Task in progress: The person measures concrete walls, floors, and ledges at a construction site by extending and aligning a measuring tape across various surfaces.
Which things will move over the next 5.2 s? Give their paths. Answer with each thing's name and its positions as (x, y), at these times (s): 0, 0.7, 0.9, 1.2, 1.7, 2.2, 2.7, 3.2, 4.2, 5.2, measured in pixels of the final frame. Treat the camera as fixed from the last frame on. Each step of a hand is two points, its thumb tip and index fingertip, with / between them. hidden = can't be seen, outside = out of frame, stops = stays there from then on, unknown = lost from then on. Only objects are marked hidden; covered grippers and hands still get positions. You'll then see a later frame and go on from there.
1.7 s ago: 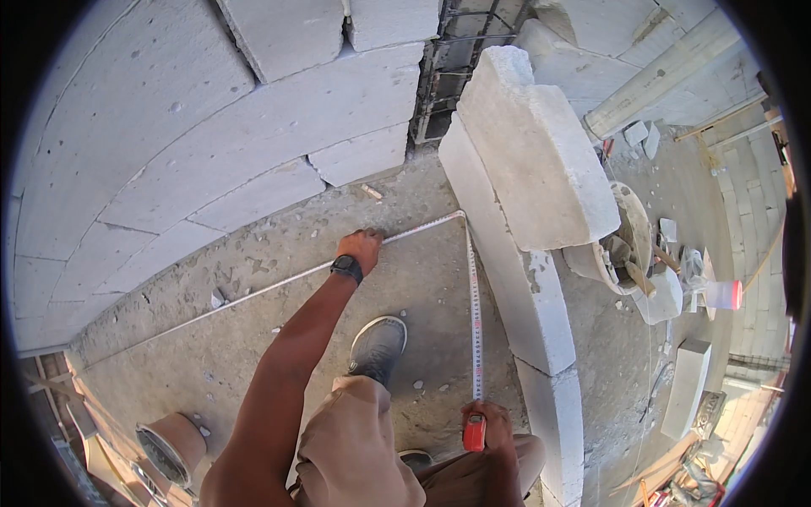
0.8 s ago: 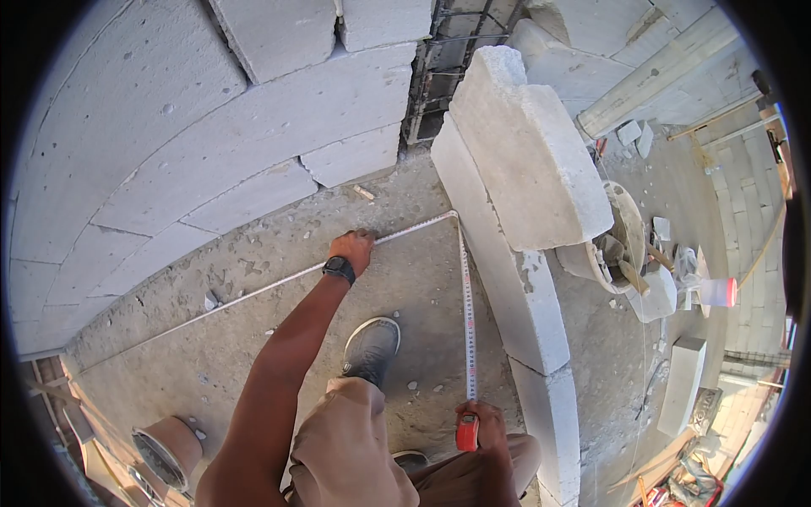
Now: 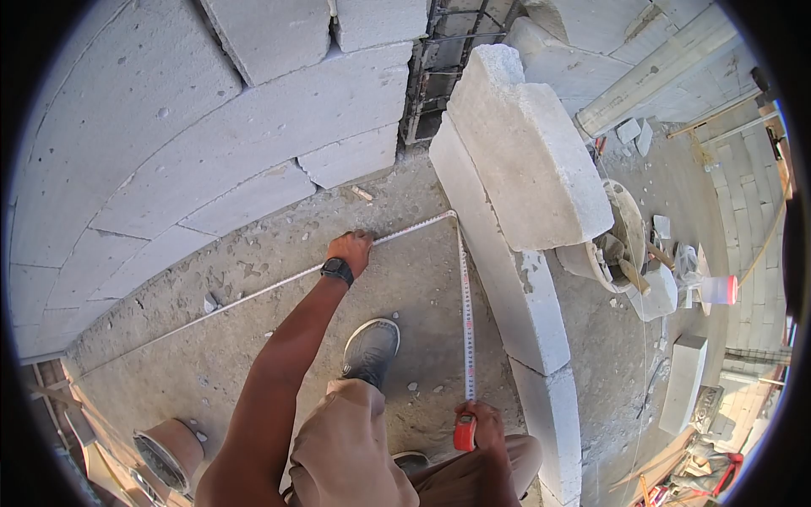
red tape measure: (465, 433) (455, 433) (453, 433) (454, 432) (457, 434) outside hidden hidden hidden hidden
left hand: (367, 246)/(366, 243) (365, 245)/(365, 244) (366, 245)/(365, 245) (366, 246)/(365, 245) (367, 244)/(365, 243) (368, 393)/(352, 384) unknown
right hand: (473, 403)/(458, 411) (465, 404)/(450, 411) (465, 404)/(451, 410) (465, 404)/(451, 409) (470, 406)/(457, 411) outside unknown

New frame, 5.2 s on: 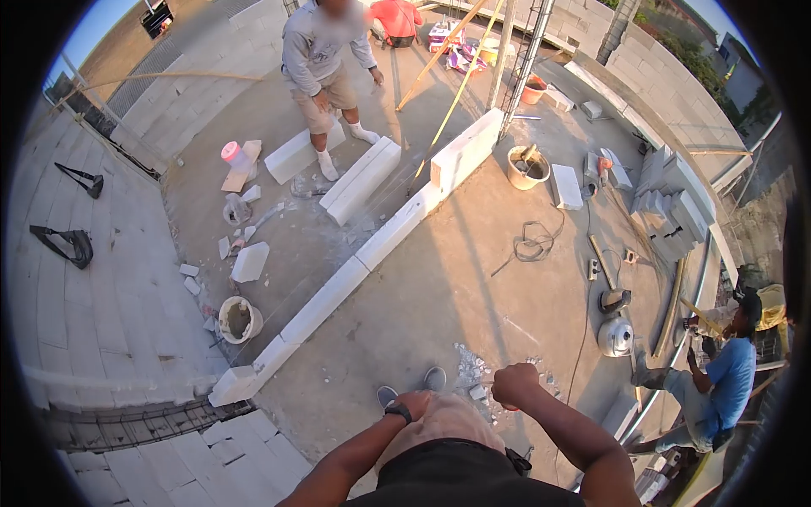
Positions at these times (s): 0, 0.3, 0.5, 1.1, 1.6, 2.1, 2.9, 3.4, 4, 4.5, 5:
red tape measure: (504, 395) (481, 384) (476, 386) (464, 408) (460, 434) (464, 450) (479, 473) (535, 375) (524, 224) (515, 118) (558, 196)
left hand: (433, 396)/(429, 396) (443, 392)/(438, 390) (438, 394)/(432, 394) (443, 406)/(440, 404) (430, 406)/(432, 403) (431, 411)/(432, 406) (418, 390)/(416, 383) (535, 336)/(534, 331) (528, 232)/(526, 239) (481, 137)/(480, 137) (564, 200)/(561, 203)
right hand: (502, 389)/(504, 390) (491, 398)/(491, 396) (487, 405)/(486, 400) (468, 430)/(471, 425) (456, 427)/(463, 426) (457, 431)/(467, 431) (468, 452)/(462, 457) (542, 353)/(528, 360) (594, 246)/(582, 240) (645, 267)/(640, 263) (595, 235)/(593, 234)

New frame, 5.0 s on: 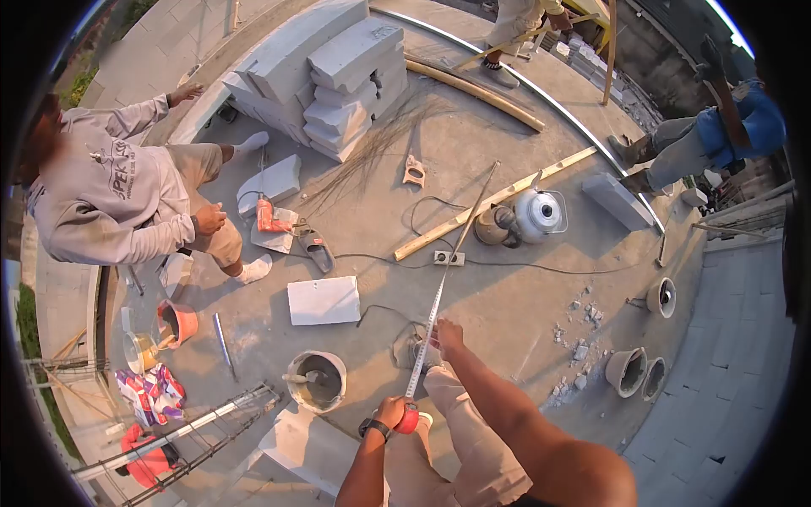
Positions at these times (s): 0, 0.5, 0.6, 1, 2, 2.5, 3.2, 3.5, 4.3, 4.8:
red tape measure: (407, 418) (373, 453) (359, 472) (361, 471) (349, 446) (398, 352) (399, 333) (399, 337) (370, 393) (334, 414)
left hand: (409, 403)/(412, 405) (382, 435)/(388, 442) (367, 458)/(372, 463) (348, 468)/(352, 471) (356, 439)/(358, 444) (400, 335)/(404, 340) (399, 316)/(400, 321) (399, 320)/(400, 325) (373, 385)/(372, 388) (333, 409)/(333, 409)
right hand: (439, 317)/(435, 319) (444, 301)/(440, 309) (459, 282)/(455, 289) (473, 268)/(471, 274) (479, 227)/(476, 228) (462, 222)/(459, 223) (469, 189)/(467, 188) (465, 196)/(463, 195) (407, 254)/(413, 243) (331, 365)/(332, 365)

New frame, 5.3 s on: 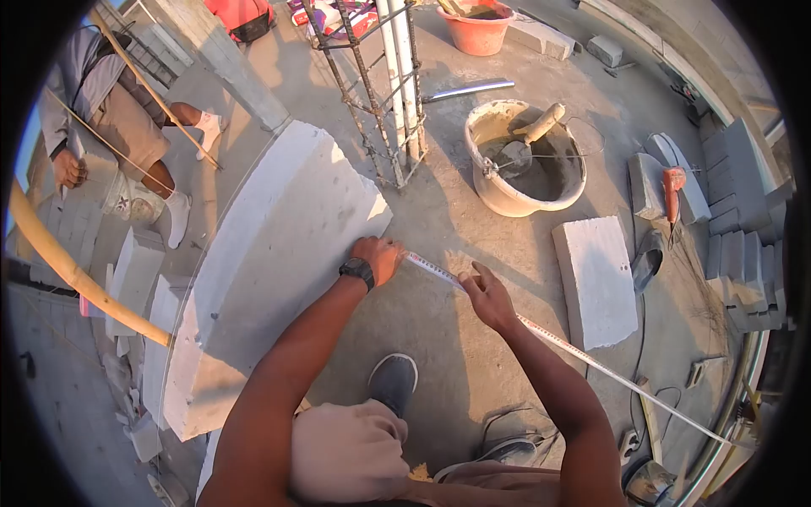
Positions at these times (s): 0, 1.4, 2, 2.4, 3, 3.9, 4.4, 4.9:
red tape measure: (387, 260) (309, 352) (306, 342) (320, 367) hidden hidden hidden hidden
left hand: (402, 256)/(393, 255) (306, 323)/(302, 325) (304, 313)/(300, 316) (350, 342)/(333, 335) unknown
right hand: (477, 280)/(485, 262) (475, 290)/(480, 292) (476, 292)/(480, 292) (512, 359)/(519, 359) unknown

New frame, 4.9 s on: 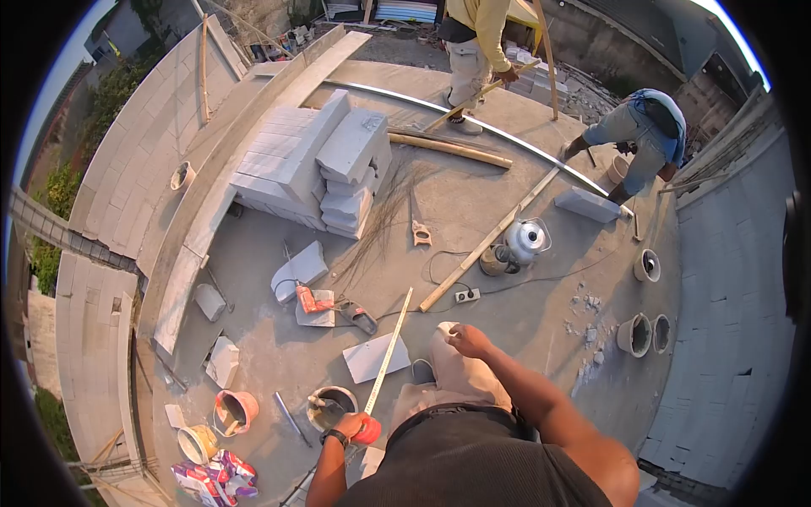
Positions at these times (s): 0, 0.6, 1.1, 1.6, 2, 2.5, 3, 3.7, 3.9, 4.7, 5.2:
red tape measure: (366, 431) (324, 312) (276, 205) (345, 101) (337, 58) (311, 35) outside (384, 45) (398, 57) (396, 76) (396, 70)
left hand: (365, 415)/(367, 422) (316, 313)/(323, 327) (286, 194)/(293, 208) (344, 107)/(352, 111) (338, 54)/(341, 60) (319, 33)/(316, 35) outside (384, 48)/(383, 52) (393, 59)/(393, 63) (401, 83)/(399, 84) (395, 77)/(394, 81)
right hand: (447, 339)/(451, 332) (395, 228)/(389, 239) (349, 135)/(348, 139) (347, 71)/(349, 77) (352, 45)/(352, 49) (401, 49)/(397, 50) (434, 42)/(432, 45) (466, 79)/(465, 81) (484, 93)/(483, 94) (452, 94)/(451, 96) (472, 98)/(470, 100)

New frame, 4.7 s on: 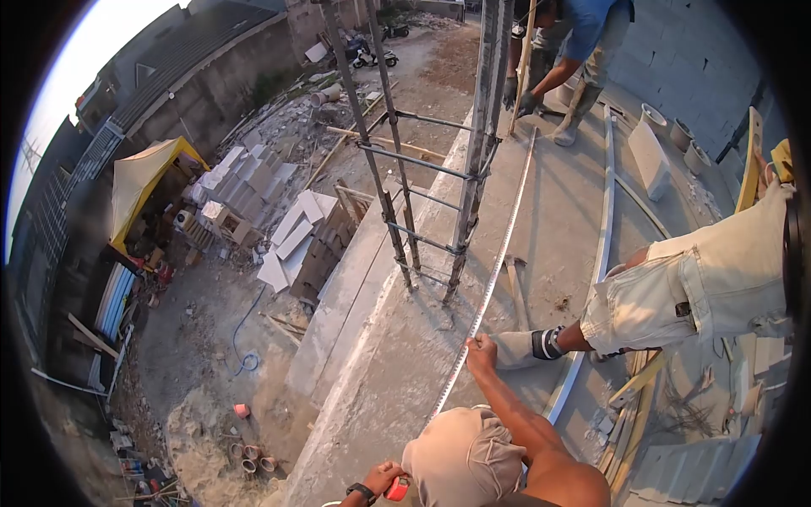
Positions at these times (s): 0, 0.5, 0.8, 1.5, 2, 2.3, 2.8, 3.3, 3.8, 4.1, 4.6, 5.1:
red tape measure: (397, 488) (382, 495) (413, 439) (412, 447) (421, 439) (454, 419) (471, 421) (449, 430) (447, 427) (447, 427) (456, 426) (479, 419)
left hand: (401, 468)/(402, 471) (386, 485)/(388, 482) (421, 421)/(419, 425) (417, 447)/(417, 451) (456, 427)/(455, 436) (459, 426)/(458, 434) (477, 402)/(476, 411) (451, 406)/(446, 415) (451, 398)/(446, 406) (449, 399)/(446, 408) (459, 400)/(454, 408) (484, 393)/(482, 400)
right hand: (469, 338)/(471, 340) (496, 287)/(496, 292) (497, 275)/(495, 276) (517, 242)/(514, 245) (521, 235)/(517, 239) (525, 227)/(520, 227) (520, 263)/(515, 266) (492, 339)/(503, 320) (479, 362)/(495, 336) (479, 366)/(497, 337) (494, 347)/(510, 330) (504, 317)/(504, 326)

